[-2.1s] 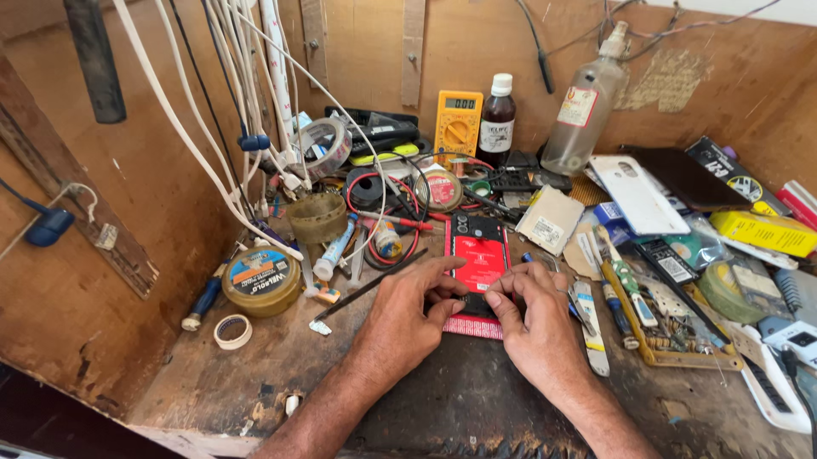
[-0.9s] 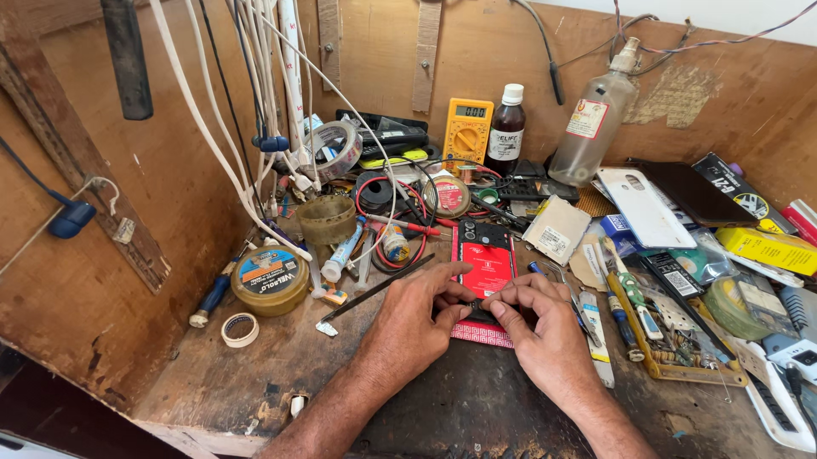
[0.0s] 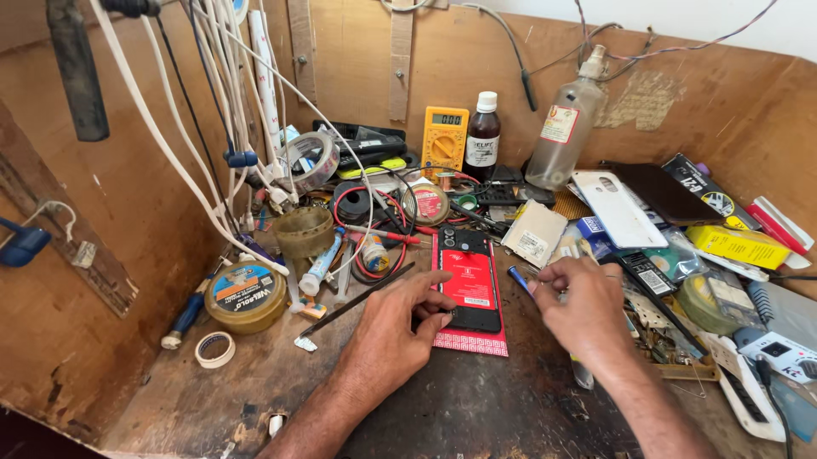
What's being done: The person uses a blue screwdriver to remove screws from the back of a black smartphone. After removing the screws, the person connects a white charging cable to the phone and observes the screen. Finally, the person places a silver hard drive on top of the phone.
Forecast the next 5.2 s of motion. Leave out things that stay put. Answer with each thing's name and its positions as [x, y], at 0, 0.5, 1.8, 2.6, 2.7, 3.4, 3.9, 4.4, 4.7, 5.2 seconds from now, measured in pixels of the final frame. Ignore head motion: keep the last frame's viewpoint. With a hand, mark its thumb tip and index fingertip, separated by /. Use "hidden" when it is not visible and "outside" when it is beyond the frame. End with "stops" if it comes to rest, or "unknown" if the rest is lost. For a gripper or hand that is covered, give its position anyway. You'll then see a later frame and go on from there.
blue screwdriver: [522, 282] [536, 252] [508, 285] [504, 287] [499, 284] [486, 275] [484, 273] [489, 272] stops
left hand: [442, 318]/[448, 276] [444, 314]/[449, 278] [451, 314]/[439, 297] stops
right hand: [536, 290]/[545, 286] [548, 273]/[549, 272] [502, 288]/[537, 241] [494, 290]/[522, 248] [486, 286]/[508, 252] [473, 288]/[479, 265] [465, 281]/[479, 252] [473, 280]/[485, 264] [471, 283]/[480, 265] [477, 287]/[484, 265]

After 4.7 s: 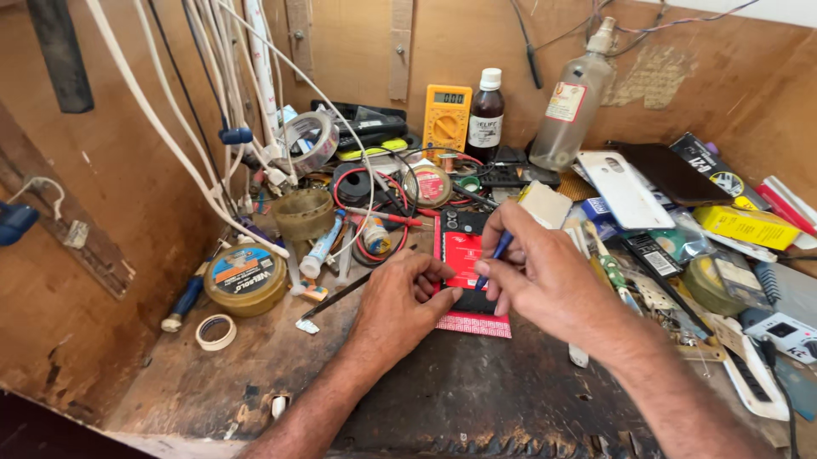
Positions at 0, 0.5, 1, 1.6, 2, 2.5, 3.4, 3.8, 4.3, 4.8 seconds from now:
blue screwdriver: [497, 255] [497, 257] [495, 256] [496, 256] [495, 256] [509, 260] [529, 280] [527, 275] [500, 282] [505, 283]
left hand: [454, 294]/[444, 277] [444, 289]/[445, 279] [449, 295]/[446, 278] [449, 295]/[445, 280] [451, 296]/[447, 280] [449, 296]/[445, 280] [460, 300]/[458, 291] [450, 293]/[451, 286] stops
right hand: [477, 264]/[486, 247] [483, 269]/[490, 247] [476, 268]/[493, 246] [479, 269]/[493, 248] [470, 269]/[493, 247] [487, 268]/[507, 246] [507, 287]/[517, 282] [512, 279]/[520, 272] [479, 296]/[488, 290] [480, 296]/[487, 295]

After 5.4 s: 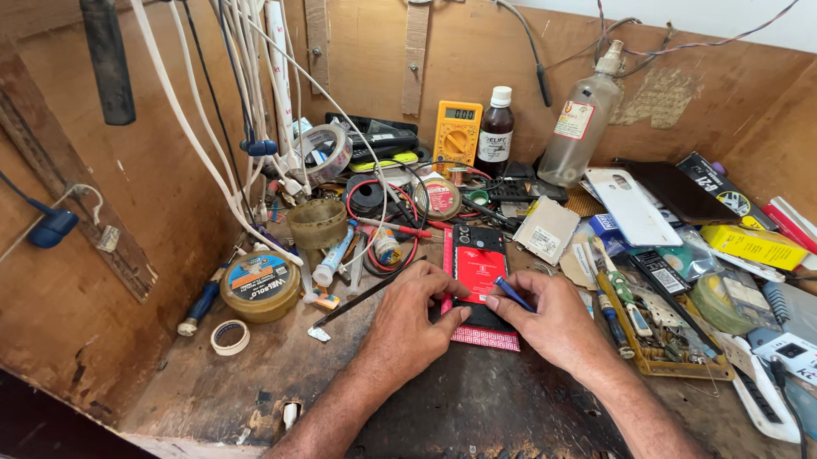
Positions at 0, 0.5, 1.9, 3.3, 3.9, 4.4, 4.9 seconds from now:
blue screwdriver: [514, 295] [536, 267] [542, 285] [519, 267] stops
right hand: [490, 302]/[499, 302] [523, 277]/[524, 279] [547, 278]/[566, 254] [506, 272]/[516, 251] [501, 271]/[519, 251] [498, 270]/[514, 251] [501, 266]/[517, 243]

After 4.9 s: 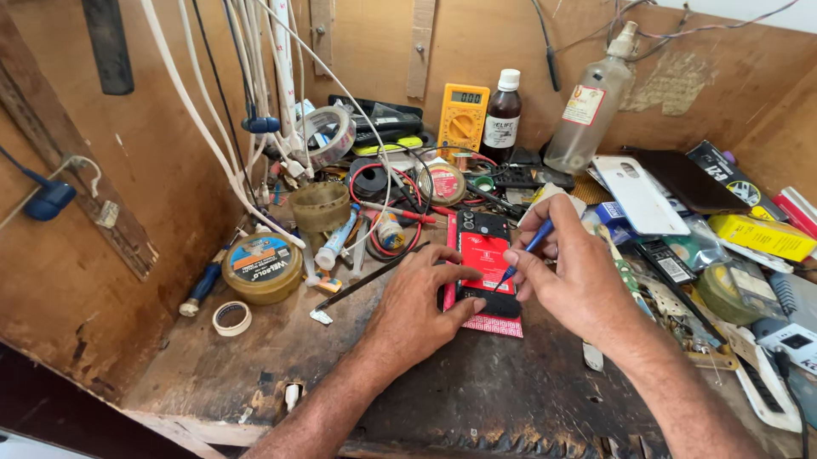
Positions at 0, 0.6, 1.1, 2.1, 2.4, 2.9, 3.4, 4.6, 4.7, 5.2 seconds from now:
blue screwdriver: [526, 250] [525, 248] [523, 246] [528, 249] [533, 251] [542, 275] [514, 284] [480, 296] [484, 296] [498, 292]
left hand: [480, 307]/[474, 277] [482, 308]/[474, 279] [482, 309]/[474, 280] [483, 311]/[476, 281] [483, 311]/[475, 281] [483, 311]/[475, 281] [479, 311]/[466, 262] [438, 285]/[447, 257] stops
right hand: [510, 254]/[527, 231] [508, 253]/[528, 207] [515, 248]/[526, 211] [534, 244]/[540, 197] [536, 243]/[548, 200] [519, 287]/[525, 283] [493, 293]/[506, 286] [466, 305]/[473, 292] [464, 306]/[472, 292] [469, 297]/[482, 291]

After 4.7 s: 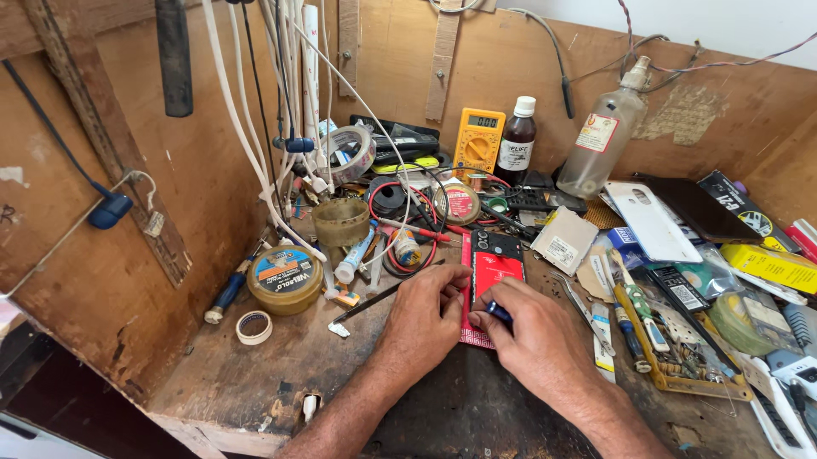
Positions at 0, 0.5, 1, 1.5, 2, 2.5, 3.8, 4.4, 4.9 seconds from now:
blue screwdriver: [499, 312] [513, 308] [506, 309] [575, 280] [568, 265] [537, 283] [529, 289] [526, 289] [515, 282]
left hand: [454, 300]/[464, 272] [453, 300]/[465, 274] [454, 299]/[465, 276] [462, 292]/[465, 283] [483, 302]/[460, 293] stops
right hand: [480, 321]/[487, 308] [485, 312]/[497, 307] [476, 318]/[491, 305] [560, 245]/[539, 248] [571, 255]/[579, 246] [533, 281]/[565, 242] [520, 291]/[550, 250] [518, 290]/[544, 249] [507, 284]/[524, 242]

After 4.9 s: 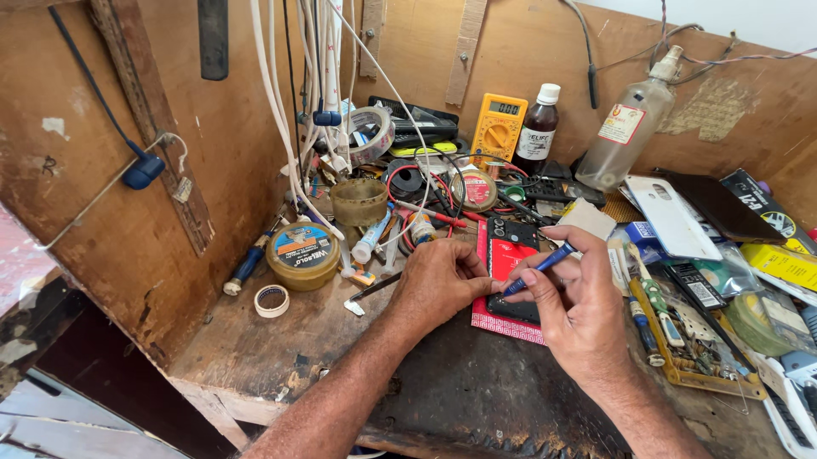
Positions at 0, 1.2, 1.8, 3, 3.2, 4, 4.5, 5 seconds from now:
blue screwdriver: [536, 270] [613, 270] [611, 301] [629, 299] [607, 262] [541, 265] stops
left hand: [499, 288]/[475, 282] [491, 278]/[473, 276] [539, 322]/[495, 252] [504, 262]/[495, 261] [496, 269]/[492, 262] stops
right hand: [527, 272]/[548, 231] [606, 264]/[622, 239] [595, 299]/[601, 289] [636, 286]/[623, 289] [593, 265]/[609, 251] [526, 276]/[566, 225] stops

